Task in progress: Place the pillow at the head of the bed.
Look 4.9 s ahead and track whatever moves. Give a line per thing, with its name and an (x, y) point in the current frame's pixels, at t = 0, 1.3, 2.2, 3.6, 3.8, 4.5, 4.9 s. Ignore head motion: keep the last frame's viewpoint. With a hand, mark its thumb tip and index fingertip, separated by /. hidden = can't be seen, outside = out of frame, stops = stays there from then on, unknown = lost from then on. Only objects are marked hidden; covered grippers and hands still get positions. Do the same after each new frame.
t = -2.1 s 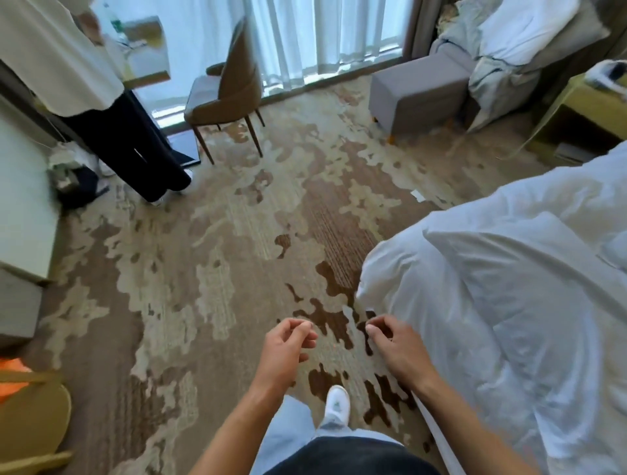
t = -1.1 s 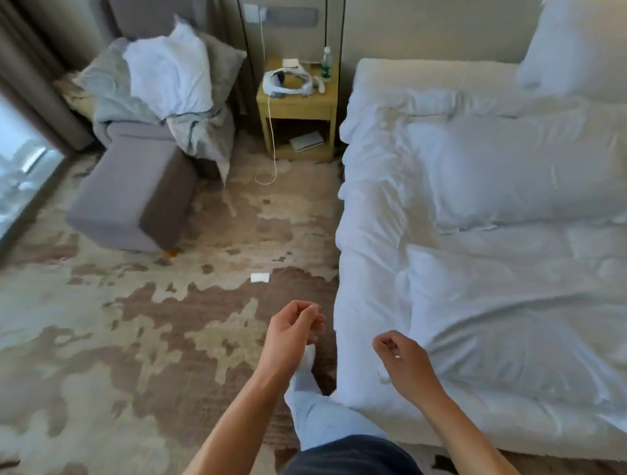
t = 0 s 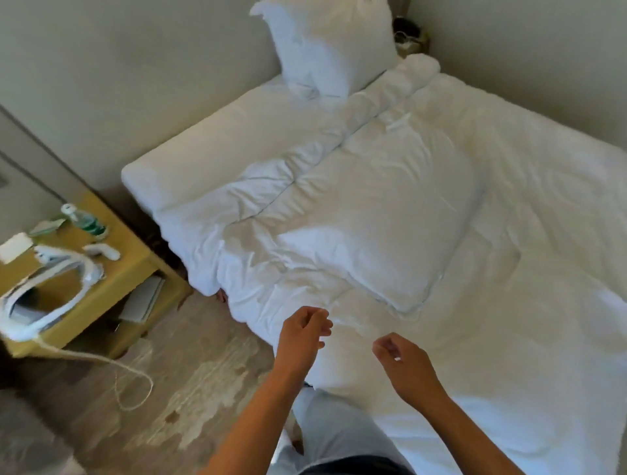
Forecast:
large plump white pillow: (387, 211) (406, 205) (388, 180) (345, 208) (348, 207) (347, 203) (329, 191)
left hand: (321, 315)/(329, 317) (347, 185)/(327, 195) (376, 153)/(370, 145) (320, 140)/(317, 150) (314, 147)/(312, 152) (304, 129)/(303, 141) (283, 91)/(288, 103)
right hand: (375, 348)/(373, 353) (351, 213)/(369, 204) (391, 178)/(408, 174) (392, 149)/(402, 152) (403, 138)/(412, 147) (410, 127)/(418, 138) (401, 93)/(406, 103)

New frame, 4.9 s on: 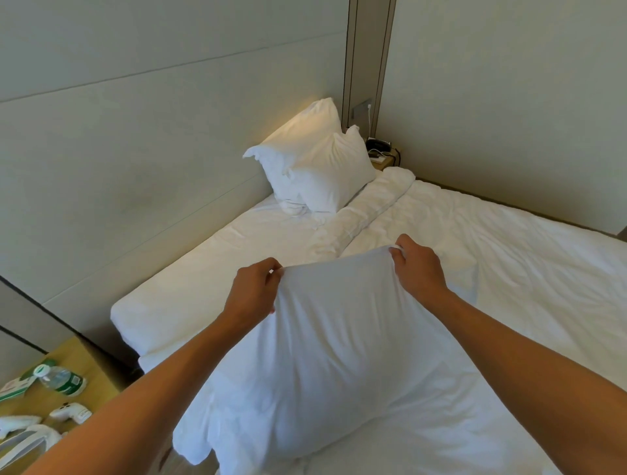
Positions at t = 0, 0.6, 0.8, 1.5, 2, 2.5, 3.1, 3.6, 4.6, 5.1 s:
large plump white pillow: (333, 348) (252, 286) (236, 306) (234, 291) (239, 274) (252, 271) (245, 257) (229, 219) (189, 221) (182, 217)
left hand: (276, 267)/(281, 277) (176, 216)/(181, 222) (177, 248)/(180, 256) (188, 244)/(184, 252) (184, 215)/(178, 226) (196, 206)/(194, 218) (191, 193)/(185, 204) (154, 160)/(154, 172) (140, 191)/(139, 198) (136, 186)/(138, 195)
right hand: (394, 248)/(401, 257) (303, 225)/(310, 234) (291, 270)/(298, 271) (312, 253)/(316, 257) (314, 234)/(323, 234) (323, 220)/(330, 227) (316, 205)/(317, 211) (293, 156)/(295, 158) (248, 185)/(252, 189) (242, 182)/(248, 183)

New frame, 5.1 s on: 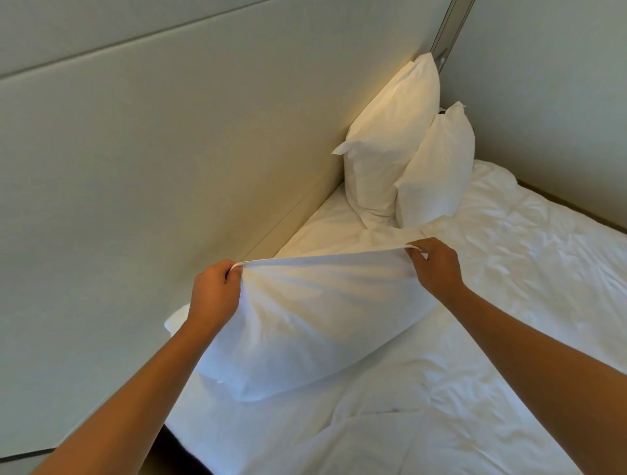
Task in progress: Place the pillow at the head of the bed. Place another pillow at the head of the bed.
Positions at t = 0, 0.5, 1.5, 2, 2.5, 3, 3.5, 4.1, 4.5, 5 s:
large plump white pillow: (313, 315) (366, 330) (345, 249) (297, 239) (274, 236) (430, 387) stops
left hand: (233, 267)/(240, 286) (264, 281)/(275, 297) (235, 227)/(248, 240) (202, 218)/(212, 233) (214, 228)/(208, 223) (259, 296)/(248, 269) (264, 305)/(253, 281) outside/(507, 463) outside outside
right hand: (410, 249)/(411, 246) (446, 228)/(441, 229) (379, 158)/(375, 160) (336, 148)/(338, 150) (308, 186)/(319, 164) (290, 269)/(312, 250) (303, 291)/(316, 270) outside outside outside

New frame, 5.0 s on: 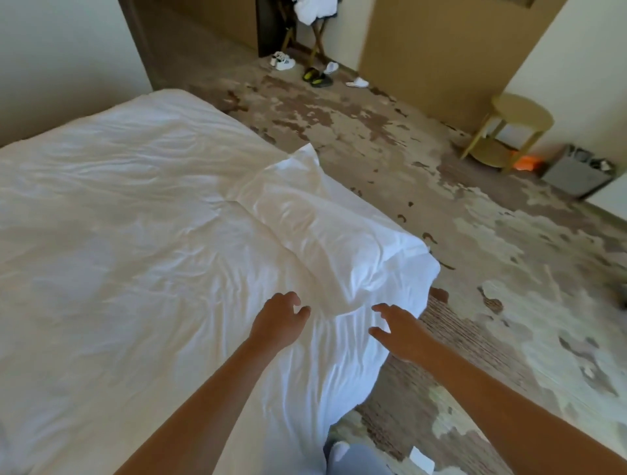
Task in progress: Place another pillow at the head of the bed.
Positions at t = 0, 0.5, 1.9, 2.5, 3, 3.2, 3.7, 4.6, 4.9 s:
smaller white pillow in loose case: (323, 230) (323, 230) (304, 214) (193, 396) (225, 443) (216, 448) (206, 433) (200, 444) (168, 449)
left hand: (307, 305)/(299, 301) (362, 225)/(351, 226) (313, 229)/(290, 216) (151, 421)/(82, 374) outside/(140, 471) outside (95, 469)/outside outside outside
right hand: (370, 328)/(375, 308) (390, 240)/(391, 232) (312, 182)/(321, 186) (189, 361)/(190, 338) (235, 372)/(239, 350) (194, 385)/(203, 367) (179, 345)/(187, 338) (180, 352)/(194, 352) (127, 343)/(142, 347)

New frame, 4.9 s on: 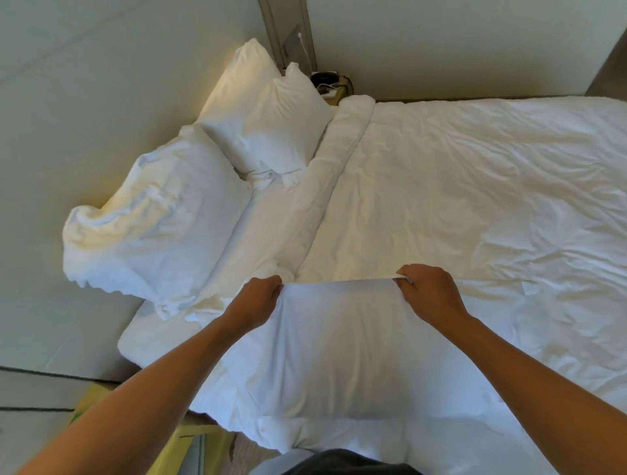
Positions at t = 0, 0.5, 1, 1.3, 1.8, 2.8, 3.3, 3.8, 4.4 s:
smaller white pillow in loose case: (348, 351) (236, 259) (207, 304) (199, 296) (195, 285) (153, 220) (202, 224) (192, 228) (182, 221)
left hand: (275, 285)/(268, 299) (150, 245)/(151, 262) (160, 297)/(158, 310) (162, 287)/(157, 299) (151, 279)/(144, 287) (92, 219)/(93, 234) (162, 232)/(163, 243) (152, 226)/(155, 233) (145, 223)/(151, 226)
right hand: (401, 278)/(404, 289) (292, 198)/(292, 197) (250, 258)/(253, 261) (248, 248)/(251, 251) (239, 235)/(240, 240) (173, 149)/(180, 153) (228, 174)/(236, 181) (213, 172)/(219, 179) (201, 198)/(215, 179)

